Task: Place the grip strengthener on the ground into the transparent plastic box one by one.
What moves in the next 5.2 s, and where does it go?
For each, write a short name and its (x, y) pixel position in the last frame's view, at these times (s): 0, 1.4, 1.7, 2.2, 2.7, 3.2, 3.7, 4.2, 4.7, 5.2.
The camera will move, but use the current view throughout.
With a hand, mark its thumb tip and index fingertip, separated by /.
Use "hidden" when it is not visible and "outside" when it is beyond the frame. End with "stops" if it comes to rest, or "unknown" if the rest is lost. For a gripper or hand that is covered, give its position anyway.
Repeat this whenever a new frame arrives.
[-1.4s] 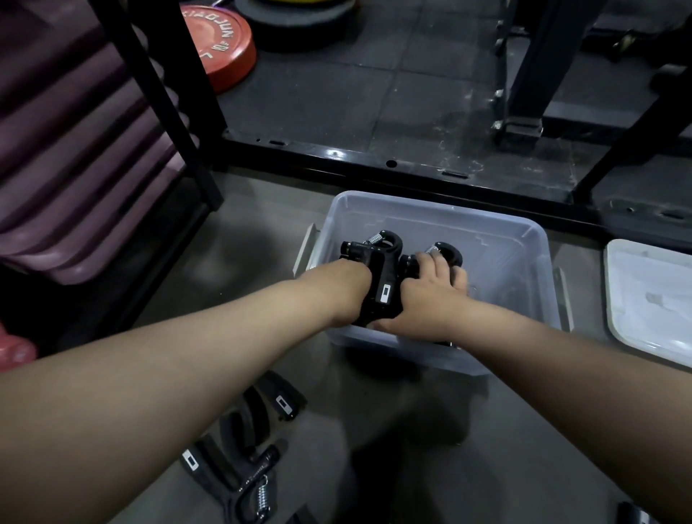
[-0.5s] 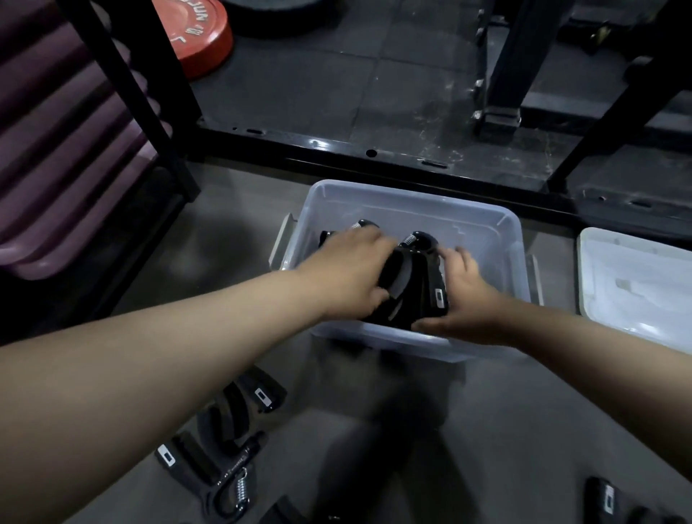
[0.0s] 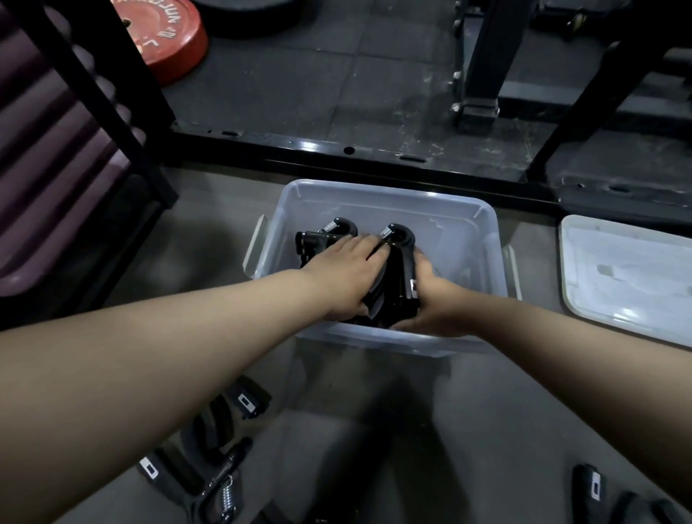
black grip strengthener: (328, 246) (328, 257) (330, 257) (330, 255) (332, 256) (330, 255) (328, 257) (276, 271) stops
black grip strengthener: (394, 268) (385, 259) (388, 259) (394, 265) (391, 265) (391, 266) (385, 264) (325, 284) stops
left hand: (370, 308)/(386, 237) (333, 276)/(338, 260) (330, 276)/(339, 260) (355, 274)/(338, 246) (354, 275)/(337, 242) (349, 275)/(330, 258) (318, 264)/(323, 246) (272, 277)/(278, 220) (227, 285)/(241, 234) (220, 283)/(247, 239)
right hand: (390, 316)/(417, 248) (360, 305)/(339, 292) (359, 305)/(339, 292) (424, 232)/(422, 253) (397, 235)/(385, 253) (397, 234)/(378, 270) (369, 255)/(400, 257) (325, 311)/(330, 299) (264, 348)/(255, 314) (253, 426)/(255, 414)

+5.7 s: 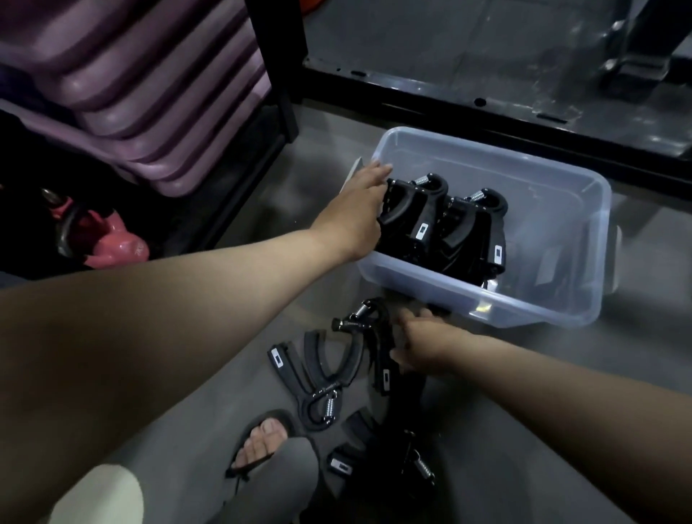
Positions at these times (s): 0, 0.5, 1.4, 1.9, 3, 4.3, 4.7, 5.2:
black grip strengthener: (371, 340) (390, 350) (417, 201) (423, 198) (416, 198) (450, 256) stops
black grip strengthener: (383, 455) (383, 455) (383, 455) (383, 455) (383, 455) (383, 455) (377, 463) (408, 473)
left hand: (361, 210)/(385, 178) (359, 211)/(385, 178) (371, 202)/(388, 166) (373, 200)/(387, 173) (375, 204)/(393, 178) (397, 260)/(398, 205) (387, 263)/(400, 205) (425, 266)/(425, 235)
right hand: (394, 351)/(404, 329) (389, 365)/(400, 352) (423, 186)/(427, 221) (424, 197)/(446, 200) (401, 232)/(427, 182) (435, 330)/(430, 309) (408, 479)/(384, 467) (428, 487)/(413, 450)

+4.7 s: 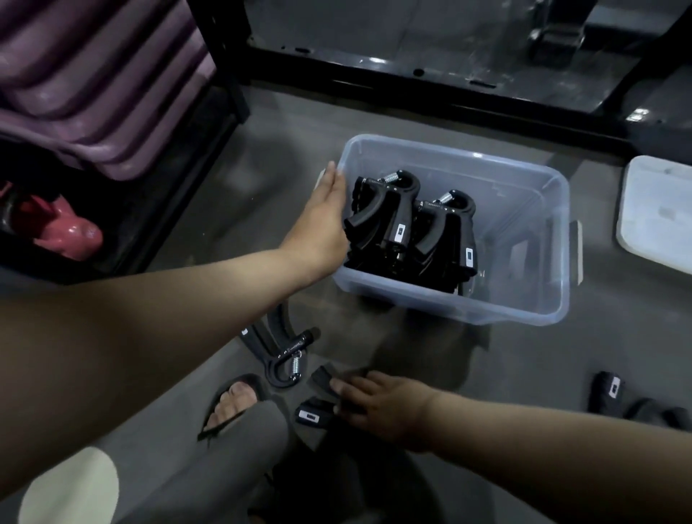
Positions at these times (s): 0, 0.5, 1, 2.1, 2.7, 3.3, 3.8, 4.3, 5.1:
black grip strengthener: (341, 406) (368, 415) (413, 263) (448, 231) (449, 233) (449, 229) (448, 227) (447, 225) (382, 213)
left hand: (332, 218)/(338, 162) (367, 218)/(366, 191) (366, 219)/(368, 193) (362, 218)/(363, 195) (361, 221)/(368, 191) (372, 215)/(375, 184) (363, 220)/(373, 189) (367, 221)/(372, 190) (316, 215)/(340, 184)
right hand: (368, 415)/(349, 412) (386, 419)/(374, 392) (423, 254)/(414, 232) (469, 217)/(493, 210) (458, 225)/(481, 219) (440, 213)/(490, 198) (435, 212)/(491, 197) (433, 210)/(476, 204) (358, 256)/(363, 222)

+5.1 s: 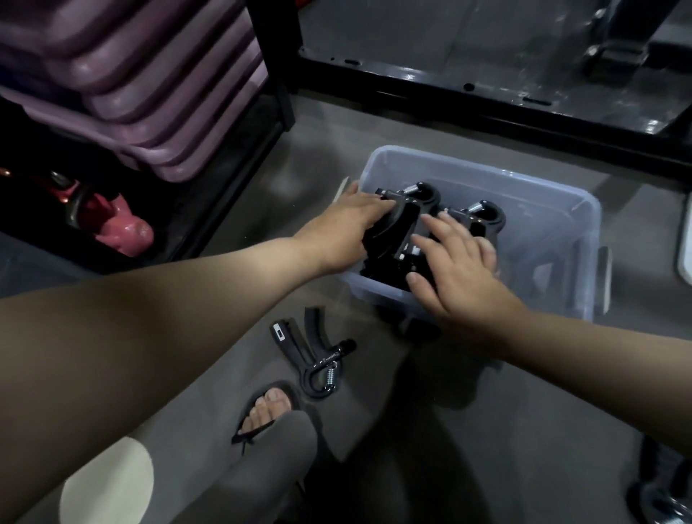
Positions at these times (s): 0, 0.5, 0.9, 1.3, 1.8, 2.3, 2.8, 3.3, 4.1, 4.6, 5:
black grip strengthener: (313, 353) (311, 355) (335, 386) (384, 419) (471, 251) (448, 210) (438, 219) (439, 214) (437, 215) stops
left hand: (369, 230)/(392, 199) (323, 225)/(352, 195) (318, 224)/(354, 187) (320, 225)/(346, 179) (384, 232)/(401, 182) (385, 225)/(405, 185) (384, 221)/(405, 189) (391, 218)/(406, 191) (424, 234)/(413, 225) (415, 234)/(407, 222) (411, 234)/(410, 210)
right hand: (411, 275)/(413, 238) (339, 387)/(307, 367) (341, 394)/(317, 369) (397, 418)/(407, 412) (462, 224)/(461, 242) (475, 184)/(462, 189) (450, 201)/(462, 202) (456, 207)/(469, 206) (428, 244)/(449, 192) (431, 263)/(459, 188) (428, 267)/(458, 193)

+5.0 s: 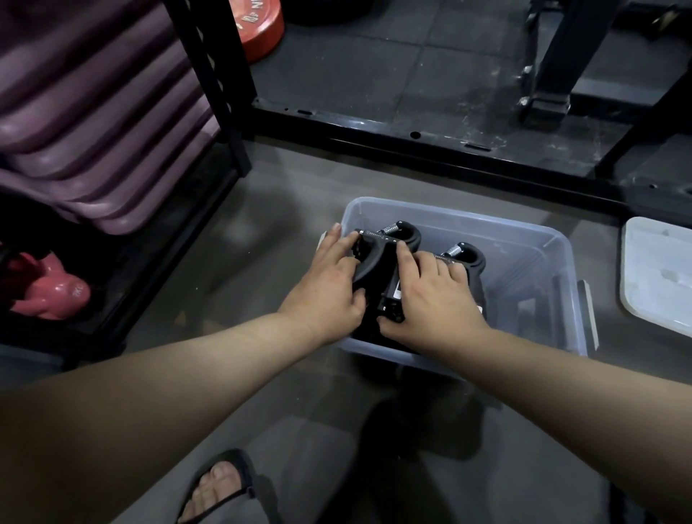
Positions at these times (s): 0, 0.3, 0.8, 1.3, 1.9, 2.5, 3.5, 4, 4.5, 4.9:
transparent plastic box: (456, 294) (456, 294) (456, 294) (456, 294) (561, 308) (658, 339) (675, 357) (683, 354) stops
black grip strengthener: (461, 273) (461, 273) (461, 273) (457, 282) (622, 330) (622, 330) (622, 330) hidden hidden hidden
black grip strengthener: (386, 263) (385, 262) (386, 262) (521, 292) stops
black grip strengthener: (642, 499) (642, 499) (642, 499) (642, 499) (642, 499) (642, 499) outside (666, 334) (657, 336) (657, 333)
left hand: (360, 285)/(359, 259) (358, 284)/(357, 260) (372, 276)/(363, 233) (379, 273)/(374, 259) (449, 297)/(453, 255) (539, 322)/(531, 272) (527, 332)/(520, 279) (529, 330)/(530, 276) (530, 329)/(528, 278) (530, 330)/(524, 288)
right hand: (379, 318)/(404, 242) (377, 326)/(384, 272) (418, 273)/(425, 245) (458, 279)/(469, 273) (615, 332)/(599, 308) outside/(691, 364) outside (672, 330)/(664, 345) (690, 327)/(688, 319) (669, 337)/(685, 314)

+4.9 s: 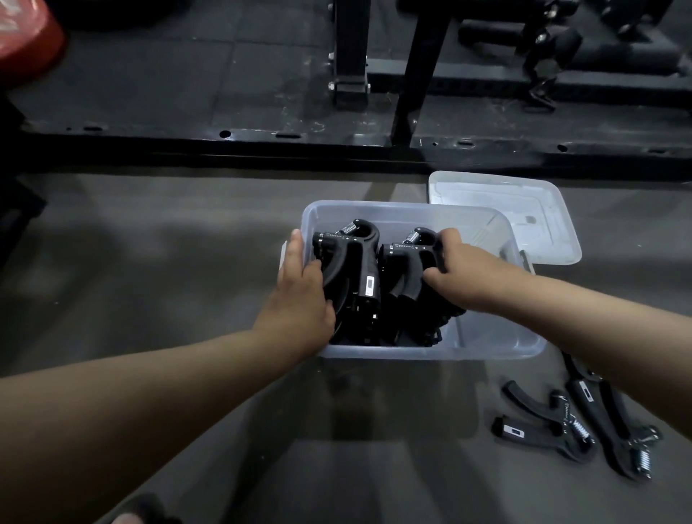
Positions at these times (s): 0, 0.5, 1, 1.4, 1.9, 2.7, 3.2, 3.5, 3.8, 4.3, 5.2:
transparent plastic box: (416, 281) (414, 281) (413, 281) (412, 280) (402, 279) (419, 290) (425, 290) stops
black grip strengthener: (418, 268) (415, 266) (417, 266) (418, 266) (452, 279) stops
black grip strengthener: (547, 425) (547, 425) (547, 425) (547, 425) (547, 425) (526, 426) (510, 414) (557, 445) outside (491, 301) (477, 332)
left hand: (329, 297)/(321, 260) (336, 287)/(323, 277) (336, 292)/(324, 281) (332, 298)/(329, 273) (324, 295)/(331, 274) (343, 310)/(349, 266) stops
right hand: (429, 268)/(441, 246) (418, 276)/(417, 254) (426, 240)/(398, 285) (424, 256)/(402, 292) (470, 309)/(453, 304) (516, 453)/(522, 396) (478, 411)/(527, 396) (553, 440)/(552, 426) (670, 325)/(677, 305) (487, 296)/(483, 296) (476, 325)/(476, 327)

